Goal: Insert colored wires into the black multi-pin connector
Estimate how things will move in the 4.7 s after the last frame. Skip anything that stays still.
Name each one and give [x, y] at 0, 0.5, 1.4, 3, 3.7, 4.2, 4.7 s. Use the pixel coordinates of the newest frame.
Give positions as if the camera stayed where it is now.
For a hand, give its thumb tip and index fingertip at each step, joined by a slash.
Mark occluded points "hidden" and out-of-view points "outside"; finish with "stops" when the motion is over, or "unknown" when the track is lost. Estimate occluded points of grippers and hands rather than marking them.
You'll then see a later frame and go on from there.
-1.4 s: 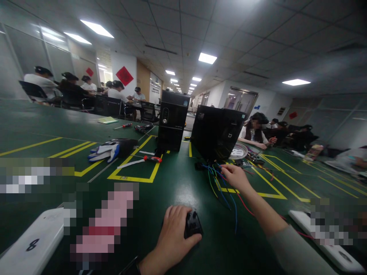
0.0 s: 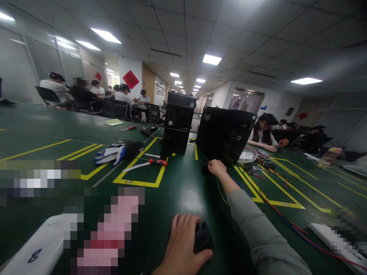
black socket block with colored leads: hidden hidden hidden hidden [270, 152] [363, 134] [208, 217]
black multi-pin connector: [205, 170] [205, 169] hidden [197, 175] stops
light blue wire: hidden hidden hidden hidden hidden outside [223, 223]
red wire: hidden hidden hidden hidden [263, 187] [332, 172] [240, 258]
dark blue wire: hidden hidden hidden hidden [262, 176] [325, 174] [234, 257]
left hand: [207, 254]/[204, 224] [207, 255]/[204, 223] [205, 258]/[202, 221] [200, 254]/[193, 205] [202, 253]/[194, 206] [202, 247]/[194, 206] [203, 248]/[194, 207]
right hand: [208, 166]/[210, 165] [207, 166]/[208, 164] [200, 166]/[200, 161] unknown

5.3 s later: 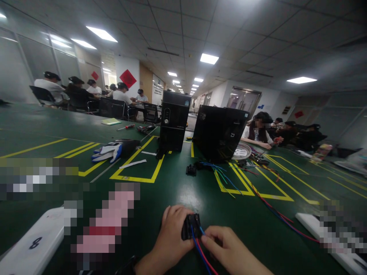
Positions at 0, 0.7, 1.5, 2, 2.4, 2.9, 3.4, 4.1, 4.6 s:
light blue wire: [202, 231] [201, 231] [206, 227] [206, 230] [204, 227] [207, 226] [204, 231] [203, 230] [215, 231]
red wire: [206, 258] [212, 262] stops
dark blue wire: [202, 255] [206, 259] [207, 261] stops
right hand: [200, 236]/[207, 253] [201, 234]/[202, 244] [208, 227]/[207, 236] [208, 232]/[208, 242] [207, 227]/[206, 239] [211, 228]/[209, 236] [207, 237]/[206, 243] [205, 234]/[203, 243] [213, 231]/[206, 230]

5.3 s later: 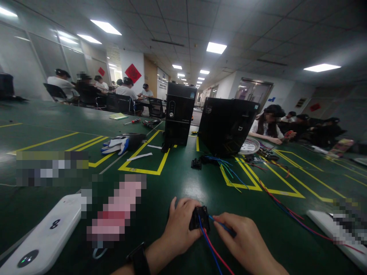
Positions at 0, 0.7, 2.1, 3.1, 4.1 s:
light blue wire: [225, 227] [227, 228] [213, 218] [260, 189] [228, 168]
red wire: [218, 254] [217, 254] [217, 254] [217, 252] [211, 242]
dark blue wire: [213, 252] [212, 252] [211, 251] [212, 250] [207, 238]
right hand: [218, 223]/[212, 225] [219, 226]/[212, 227] [218, 224]/[212, 224] [257, 195]/[262, 181] [202, 159]/[202, 158]

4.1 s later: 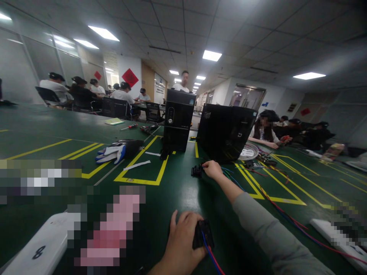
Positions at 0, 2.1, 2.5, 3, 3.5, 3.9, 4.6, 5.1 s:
red wire: [217, 263] [213, 256] [216, 262] [211, 257] [221, 263] [222, 257] [218, 257] [213, 261]
dark blue wire: [213, 259] [208, 252] [211, 257] [213, 264] [211, 268] [217, 268] [218, 270] [213, 270]
right hand: [202, 167]/[202, 165] [200, 166]/[201, 164] [212, 178]/[209, 176] [213, 263]/[212, 262] [218, 272]/[211, 259] [218, 257]/[216, 263] [224, 261]/[220, 272] [217, 265]/outside

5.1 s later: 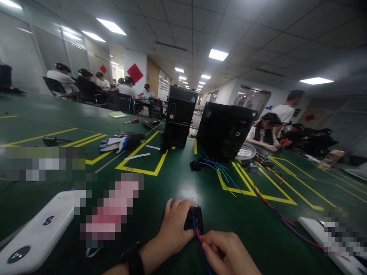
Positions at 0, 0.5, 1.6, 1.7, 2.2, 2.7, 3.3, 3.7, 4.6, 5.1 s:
red wire: [202, 241] [211, 235] [206, 238] [205, 239] [207, 233] [210, 235] [205, 242] [207, 236] [204, 245] [254, 210]
dark blue wire: [202, 250] [206, 254] stops
right hand: [205, 245]/[204, 257] [214, 235]/[213, 247] [209, 237]/[207, 249] [209, 246]/[207, 255] [213, 238]/[206, 240] [216, 238]/[211, 243] [211, 251]/[208, 261] [213, 238]/[208, 244] [208, 251]/[216, 273] [250, 210]/[242, 202]

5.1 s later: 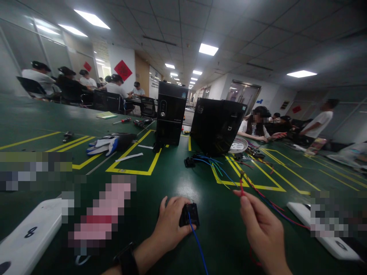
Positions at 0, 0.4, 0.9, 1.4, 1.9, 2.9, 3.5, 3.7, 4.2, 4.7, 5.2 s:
red wire: [244, 200] [247, 204] [198, 159] [195, 161] hidden hidden hidden [193, 161] [201, 168] stops
dark blue wire: [200, 247] [201, 247] [198, 237] [198, 239] [199, 240] [199, 241] [201, 244] [200, 243] [195, 230] [190, 226] [196, 217]
left hand: [191, 226]/[192, 207] [191, 227]/[192, 207] [190, 225]/[191, 205] [190, 224]/[191, 205] [190, 225]/[191, 205] [191, 225]/[191, 205] [190, 224]/[190, 205] [189, 223]/[190, 205] [187, 219]/[190, 204] [188, 218]/[190, 204] [190, 221]/[189, 205]
right hand: [239, 200]/[233, 193] [240, 172]/[235, 162] [196, 162]/[197, 160] [195, 165]/[195, 162] [194, 166]/[195, 163] [191, 165]/[192, 161] [192, 161]/[193, 158] [195, 163]/[194, 160] [191, 232]/[189, 236] [190, 228]/[188, 235] [200, 217]/[195, 222]

